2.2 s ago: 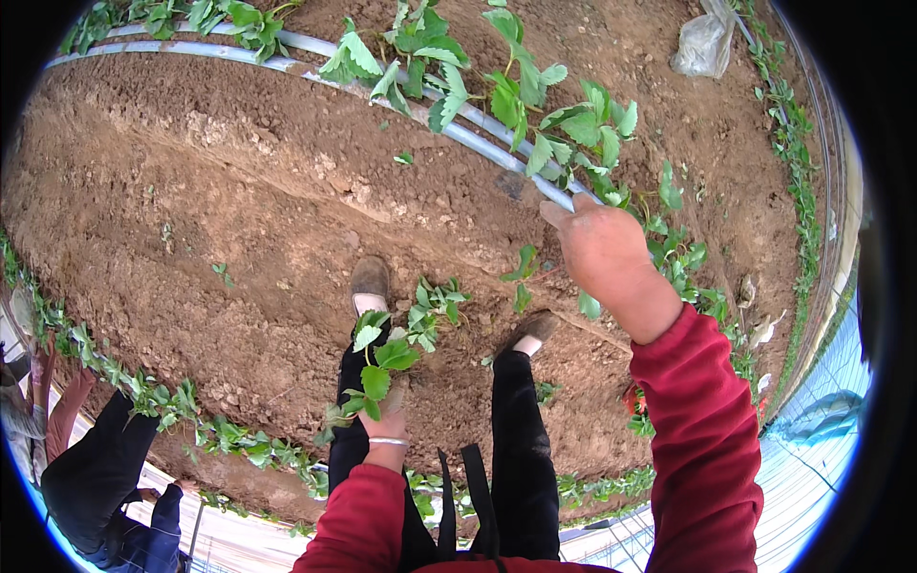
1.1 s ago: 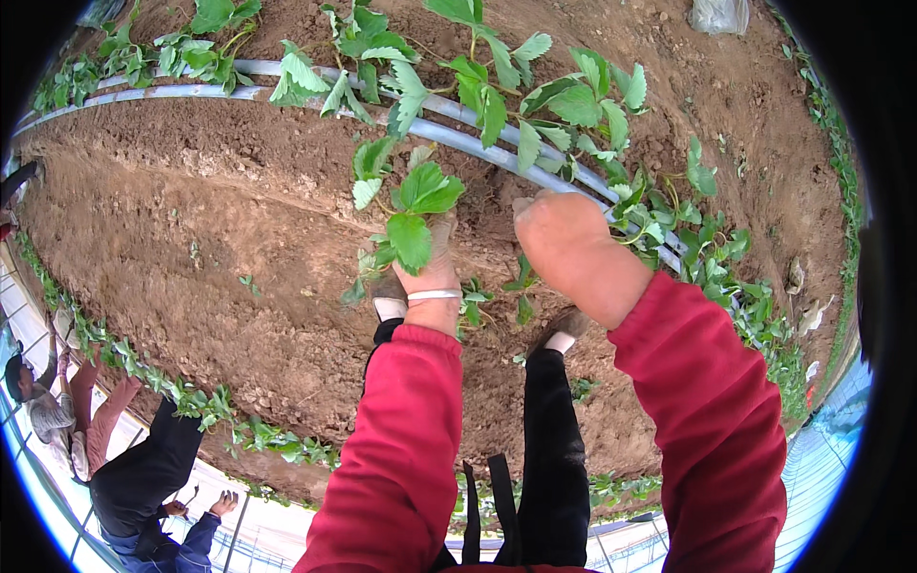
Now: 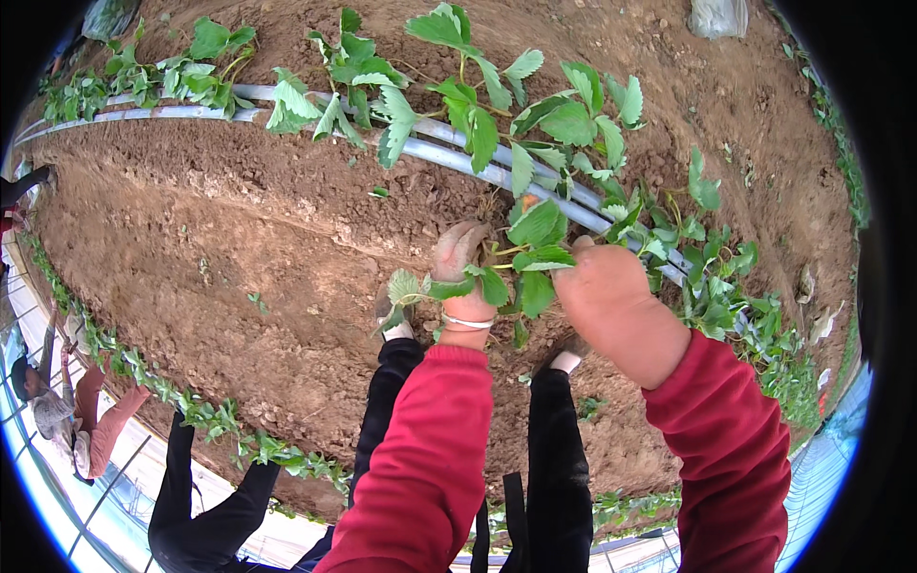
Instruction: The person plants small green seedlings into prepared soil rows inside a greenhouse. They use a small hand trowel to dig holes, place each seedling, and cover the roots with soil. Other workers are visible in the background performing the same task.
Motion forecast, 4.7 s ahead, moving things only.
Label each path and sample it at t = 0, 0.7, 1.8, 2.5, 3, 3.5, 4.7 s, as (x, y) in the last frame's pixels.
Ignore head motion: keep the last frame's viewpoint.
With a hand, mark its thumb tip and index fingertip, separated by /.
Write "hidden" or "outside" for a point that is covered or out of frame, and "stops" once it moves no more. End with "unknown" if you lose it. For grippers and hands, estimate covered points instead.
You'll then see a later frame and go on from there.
small hand trowel: hidden (570, 261) (523, 292) (524, 310) (521, 299) (497, 262) (557, 398)
seedling with broad bright green leaves: (504, 264) (515, 253) (484, 209) (490, 210) (502, 224) (499, 223) (524, 220)
left hand: (493, 251)/(484, 227) (497, 248)/(498, 223) (460, 222)/(460, 201) (481, 210)/(474, 192) (480, 228)/(479, 209) (473, 238)/(472, 209) (467, 364)/(471, 349)
right hand: (575, 286)/(574, 282) (590, 290)/(576, 262) (502, 326)/(529, 297) (511, 353)/(536, 319) (502, 334)/(532, 306) (479, 303)/(503, 263) (539, 430)/(550, 416)

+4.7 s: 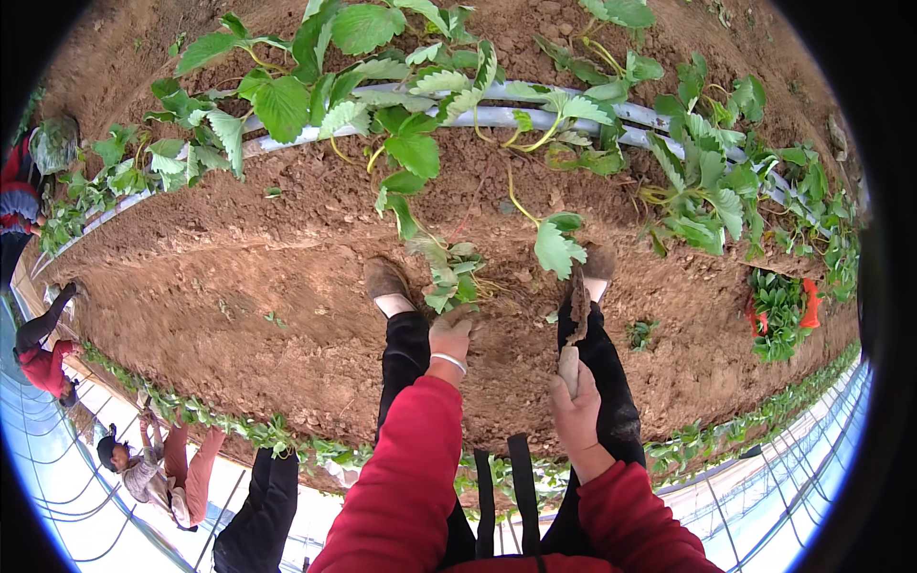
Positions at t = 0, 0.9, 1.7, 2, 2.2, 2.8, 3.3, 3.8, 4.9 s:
small hand trowel: (573, 337) (549, 328) (558, 290) (506, 317) (438, 335) (216, 144) (229, 160) (232, 194) (272, 181)
seedling with pale green leaves: (453, 286) (436, 334) (351, 312) (326, 285) (288, 307) (298, 302) (304, 299) (299, 310) (252, 318)
small wilted gray-green seedling: (458, 266) (456, 306) (510, 266) (500, 263) stops
left hand: (468, 322)/(469, 305) (453, 360)/(452, 350) (407, 334)/(410, 323) (356, 335)/(369, 316) (341, 329)/(341, 310) (347, 318)/(345, 305) (354, 318)/(354, 308) (348, 317)/(345, 305) (288, 304)/(276, 294)
right hand: (558, 380)/(570, 360) (537, 377)/(548, 362) (563, 331)/(576, 301) (531, 361)/(540, 342) (459, 358)/(458, 320) (206, 154)/(231, 129) (258, 168)/(240, 158) (250, 198)/(240, 191) (284, 189)/(297, 187)

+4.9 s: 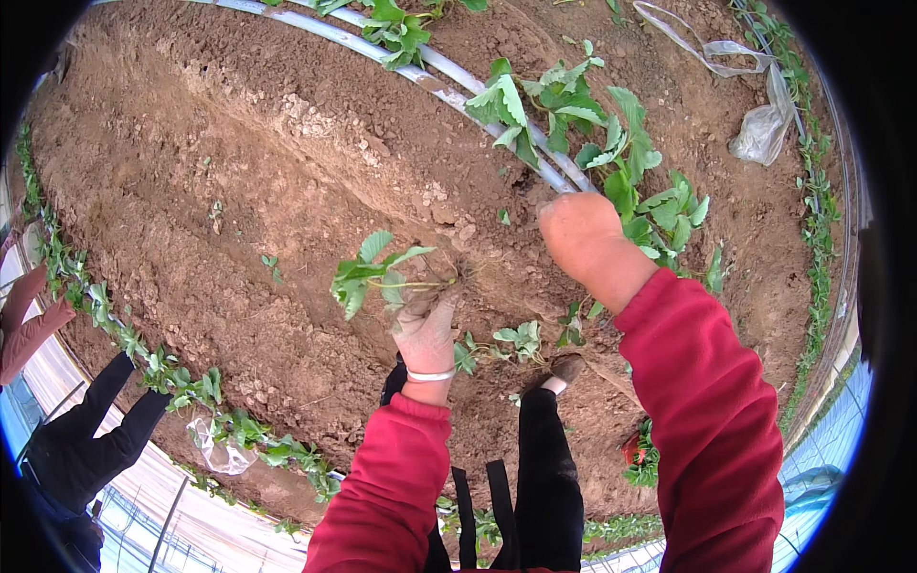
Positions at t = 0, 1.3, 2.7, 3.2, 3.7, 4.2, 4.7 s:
small hand trowel: (545, 209) (567, 244) (586, 294) (539, 259) (546, 288) (534, 389) (545, 394)
seedling with pale green leaves: (390, 278) (495, 156) (483, 165) (479, 160) (487, 170) (476, 141) (476, 141)
left hand: (453, 296)/(443, 277) (529, 205)/(517, 201) (499, 195)/(480, 178) (499, 200)/(487, 188) (499, 201)/(485, 183) (538, 224)/(526, 182) (544, 217)/(525, 185)
right hand: (560, 229)/(560, 233) (577, 268)/(573, 257) (585, 332)/(596, 298) (523, 296)/(546, 265) (536, 325)/(553, 295) (528, 417)/(541, 391) (540, 423)/(552, 399)

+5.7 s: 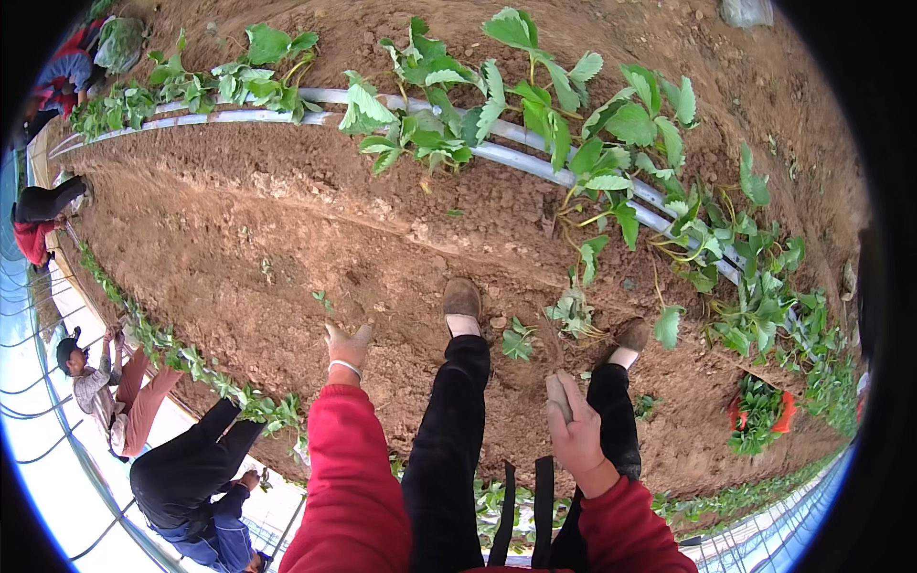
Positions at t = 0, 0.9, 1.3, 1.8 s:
small hand trowel: (553, 370) (490, 233) (560, 368) (632, 399)
seedling with pale green leaves: (415, 146) (460, 167) (442, 157) (367, 140)
left hand: (363, 313)/(347, 308) (476, 202)/(448, 163) (473, 194)/(435, 162) (485, 298)/(473, 278)
right hand: (557, 405)/(567, 373) (490, 265)/(496, 221) (551, 414)/(564, 380) (611, 423)/(626, 409)

